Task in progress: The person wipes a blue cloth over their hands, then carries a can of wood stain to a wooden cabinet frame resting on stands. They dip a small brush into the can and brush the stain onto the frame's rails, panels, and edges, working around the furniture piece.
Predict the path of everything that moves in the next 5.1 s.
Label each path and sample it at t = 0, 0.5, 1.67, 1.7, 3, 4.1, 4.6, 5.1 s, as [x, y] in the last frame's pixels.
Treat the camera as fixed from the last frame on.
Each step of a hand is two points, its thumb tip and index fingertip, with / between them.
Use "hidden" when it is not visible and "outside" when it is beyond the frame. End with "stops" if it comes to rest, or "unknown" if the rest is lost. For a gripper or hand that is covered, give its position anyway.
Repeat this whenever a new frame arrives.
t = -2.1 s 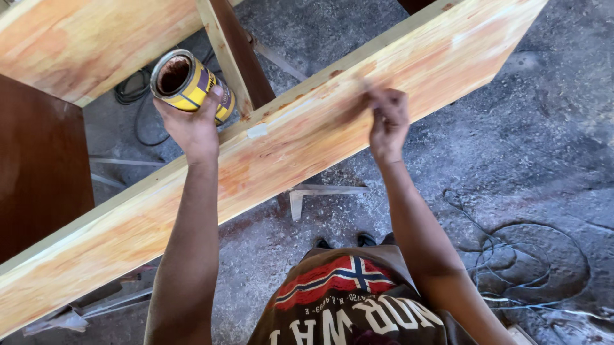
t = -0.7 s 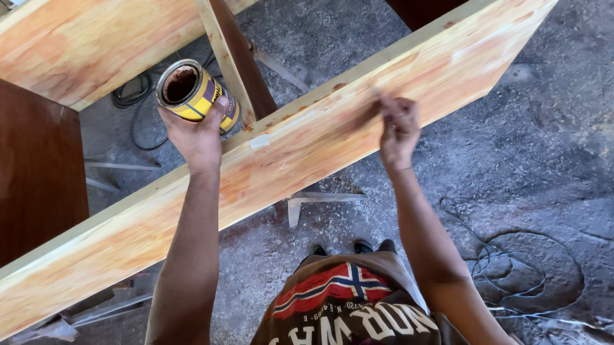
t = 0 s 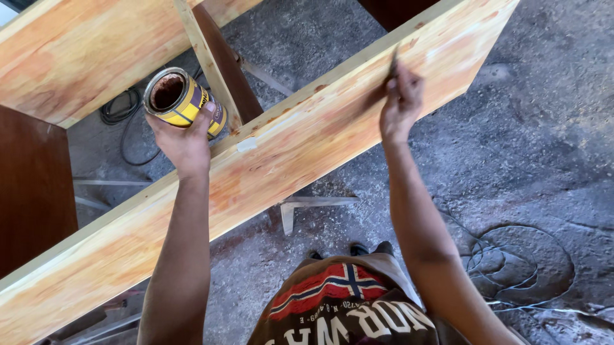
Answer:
yellow can of wood stain: [184, 103] [182, 105] [182, 111] [181, 111] [183, 107] [185, 108] [185, 106] [171, 112]
small metal blade applicator: [393, 65] [384, 79] [377, 79] [376, 80] [372, 89] [381, 81] [359, 91] [367, 127]
left hand: [211, 105]/[165, 96] [206, 104]/[159, 95] [204, 111]/[161, 97] [204, 111]/[162, 97] [208, 108]/[163, 98] [205, 112]/[164, 95] [209, 107]/[164, 94] [207, 119]/[151, 103]
right hand: [392, 79]/[398, 64] [387, 94]/[389, 77] [378, 94]/[378, 79] [377, 97]/[375, 83] [381, 103]/[377, 88] [376, 94]/[378, 80] [365, 102]/[367, 89] [371, 138]/[371, 128]

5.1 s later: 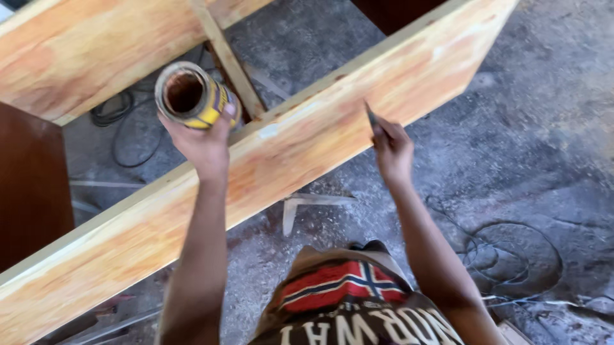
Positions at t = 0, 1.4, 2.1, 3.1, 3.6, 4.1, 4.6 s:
yellow can of wood stain: [194, 98] [336, 198] [368, 200] [321, 61] [317, 13] [328, 10] [325, 9]
small metal blade applicator: [373, 121] [354, 203] [379, 201] [457, 143] [429, 86] [399, 70] [397, 67]
left hand: [228, 105]/[175, 88] [340, 218]/[313, 175] [363, 221]/[359, 177] [357, 87]/[299, 52] [344, 15]/[298, 12] [353, 22]/[310, 8] [352, 19]/[308, 6]
right hand: [377, 131]/[376, 122] [370, 212]/[371, 198] [391, 209]/[384, 199] [469, 151]/[470, 146] [436, 98]/[436, 88] [401, 83]/[407, 65] [403, 82]/[405, 64]

